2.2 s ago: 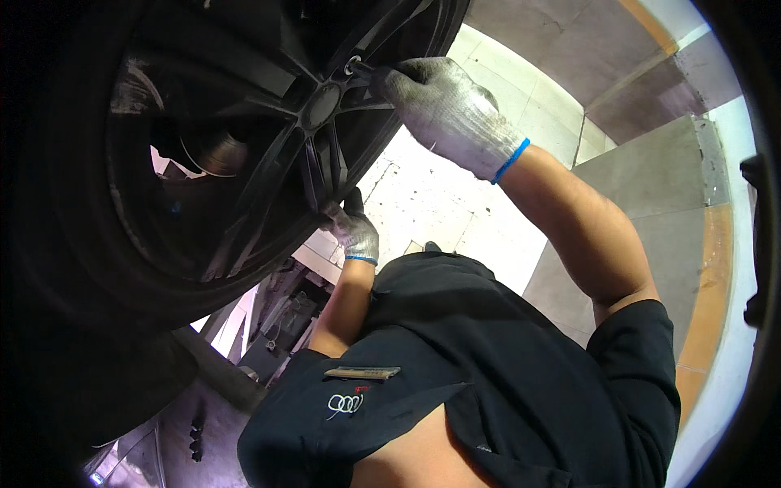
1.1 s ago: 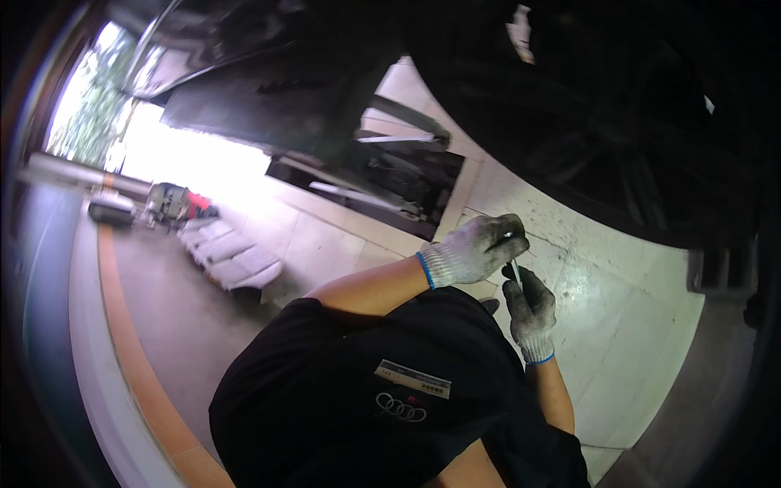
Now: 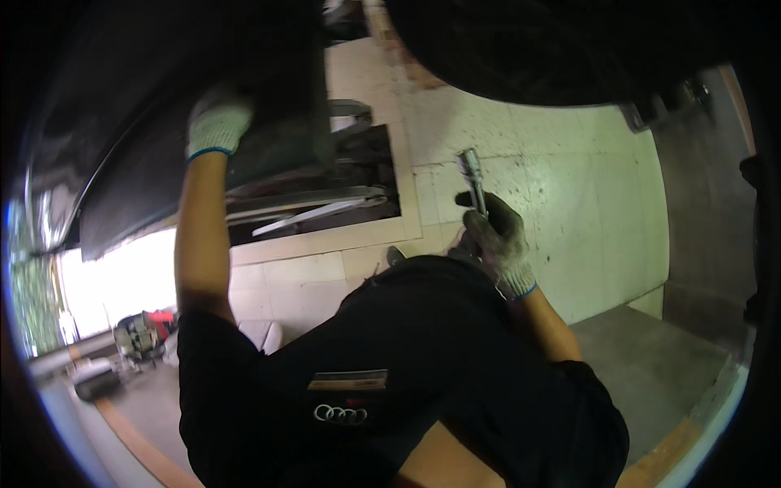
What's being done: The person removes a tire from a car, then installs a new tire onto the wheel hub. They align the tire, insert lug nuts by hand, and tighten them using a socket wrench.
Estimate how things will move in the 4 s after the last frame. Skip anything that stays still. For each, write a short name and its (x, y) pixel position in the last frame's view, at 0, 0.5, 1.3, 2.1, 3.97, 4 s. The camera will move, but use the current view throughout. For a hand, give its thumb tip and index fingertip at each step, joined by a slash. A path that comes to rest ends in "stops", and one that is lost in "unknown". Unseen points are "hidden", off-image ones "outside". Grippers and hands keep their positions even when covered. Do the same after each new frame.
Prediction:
chrome socket wrench with extension: (475, 187) (536, 167) (577, 138) (582, 125) (593, 131) (591, 131)
dark lug bolt: hidden (504, 88) (574, 106) (585, 93) (602, 102) (600, 102)
left hand: (250, 95)/(231, 93) (493, 86)/(499, 80) (572, 98)/(577, 99) (583, 86)/(588, 84) (594, 86)/(608, 85) (592, 85)/(604, 85)
right hand: (468, 212)/(462, 201) (539, 187)/(522, 172) (573, 159)/(572, 147) (574, 140)/(570, 134) (592, 147)/(560, 146) (591, 146)/(560, 145)

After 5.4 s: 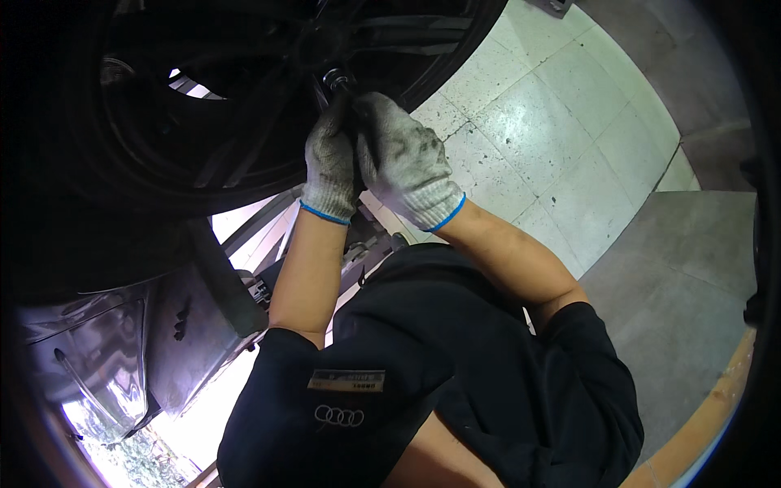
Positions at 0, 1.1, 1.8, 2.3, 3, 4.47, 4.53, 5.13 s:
chrome socket wrench with extension: (343, 90) (368, 108) (360, 101) (365, 102) (363, 103) (368, 103) (369, 102) (367, 96)
left hand: (336, 99)/(357, 90) (365, 91)/(377, 95) (345, 95)/(381, 85) (352, 102)/(388, 84) (356, 98)/(379, 94) (365, 97)/(392, 98) (364, 99)/(393, 99) (384, 133)/(386, 124)
right hand: (366, 135)/(371, 98) (392, 145)/(395, 125) (400, 143)/(370, 125) (398, 147)/(384, 139) (375, 137)/(387, 107) (368, 133)/(399, 108) (372, 130)/(402, 106) (391, 129)/(411, 111)

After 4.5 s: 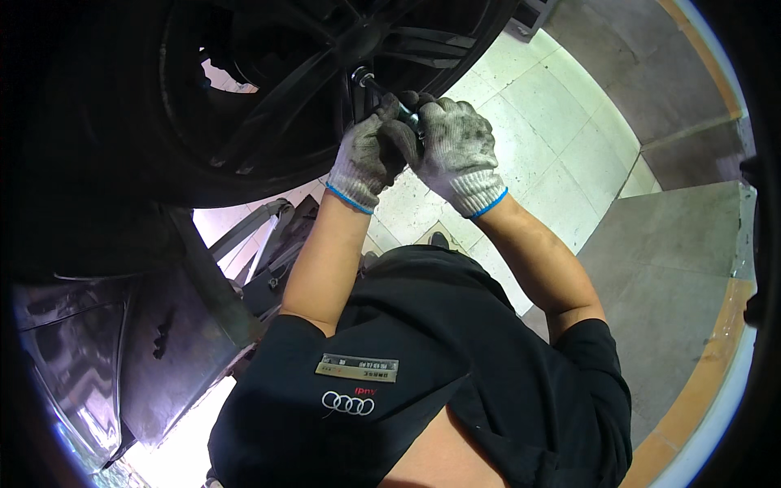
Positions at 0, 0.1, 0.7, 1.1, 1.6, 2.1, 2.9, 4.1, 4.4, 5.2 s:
chrome socket wrench with extension: (390, 102) (391, 102) (391, 96) (391, 98) (391, 101) (387, 96) (386, 95) (395, 107) (405, 125) (410, 86)
left hand: (388, 97)/(410, 102) (387, 99)/(411, 102) (376, 143)/(377, 135) (386, 142)/(382, 129) (384, 146)/(385, 135) (389, 144)/(384, 129) (385, 119)/(407, 113) (391, 89)/(411, 95) (423, 124)/(420, 103) (384, 53)/(392, 66)
right hand: (396, 127)/(418, 110) (396, 127)/(420, 109) (411, 129)/(431, 113) (401, 124)/(435, 135) (418, 98)/(419, 142) (401, 98)/(417, 143) (403, 90)/(396, 128) (411, 141)/(413, 118) (397, 150)/(396, 129) (430, 138)/(443, 104)

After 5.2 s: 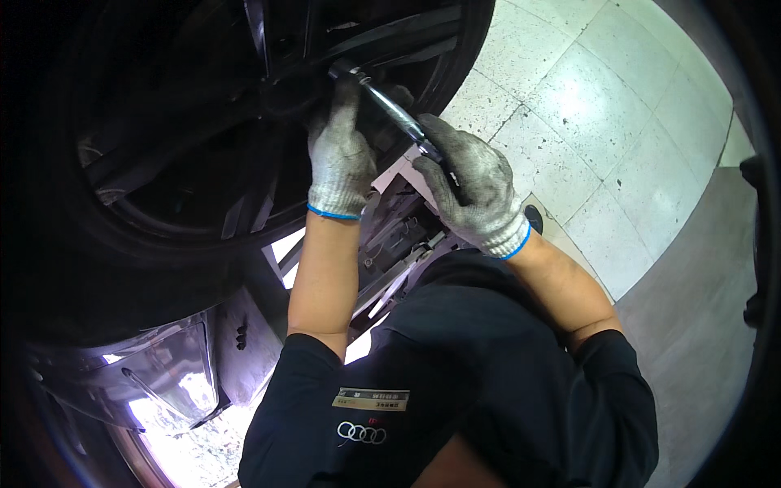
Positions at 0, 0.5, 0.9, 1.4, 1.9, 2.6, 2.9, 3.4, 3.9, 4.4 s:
chrome socket wrench with extension: (388, 105) (373, 84) (384, 93) (390, 90) (391, 82) (380, 78) (390, 81) (383, 80) (387, 86) (394, 83)
left hand: (342, 80)/(372, 78) (338, 86)/(374, 67) (365, 90)/(412, 68) (371, 77)/(407, 79) (373, 74)/(426, 63) (422, 139)/(429, 135) (438, 130)/(431, 115) (431, 139)/(425, 126) (426, 142)/(423, 130) (428, 145)/(424, 133)
right hand: (428, 162)/(428, 119) (423, 133)/(393, 84) (394, 138)/(418, 128) (398, 119)/(430, 104) (416, 82)/(418, 108) (383, 92)/(436, 115) (425, 72)/(421, 134) (397, 97)/(441, 133) (382, 109)/(437, 91) (420, 69)/(408, 118)

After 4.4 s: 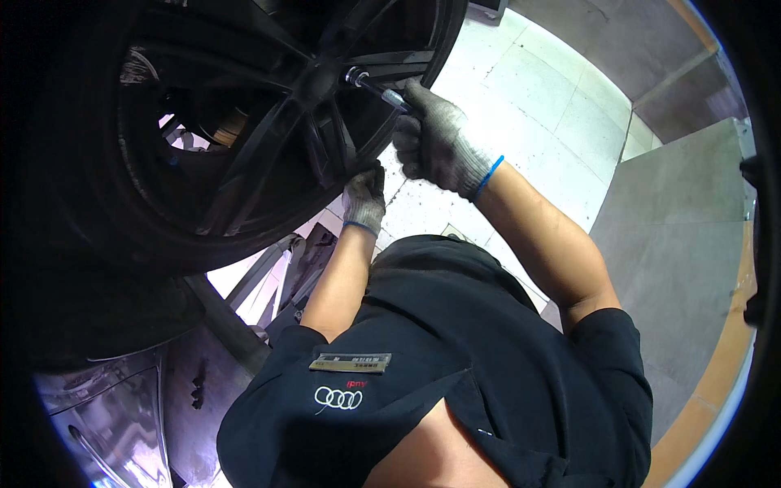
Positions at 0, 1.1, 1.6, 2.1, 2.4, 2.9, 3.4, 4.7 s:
right hand: (407, 83)/(393, 122) (396, 90)/(401, 131) (408, 84)/(396, 122) (395, 94)/(400, 114) (400, 86)/(387, 116) (396, 88)/(402, 125) (379, 113)/(414, 106) (378, 99)/(397, 113)

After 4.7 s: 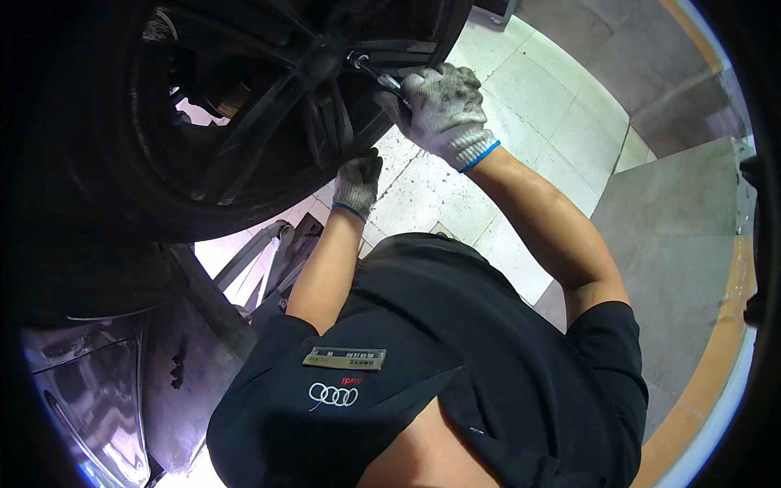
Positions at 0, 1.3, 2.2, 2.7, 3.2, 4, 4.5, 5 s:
right hand: (380, 86)/(397, 102) (387, 79)/(405, 103) (379, 93)/(401, 96) (396, 70)/(402, 106) (401, 70)/(394, 101) (400, 68)/(391, 87) (389, 80)/(397, 87) (388, 77)/(407, 96)

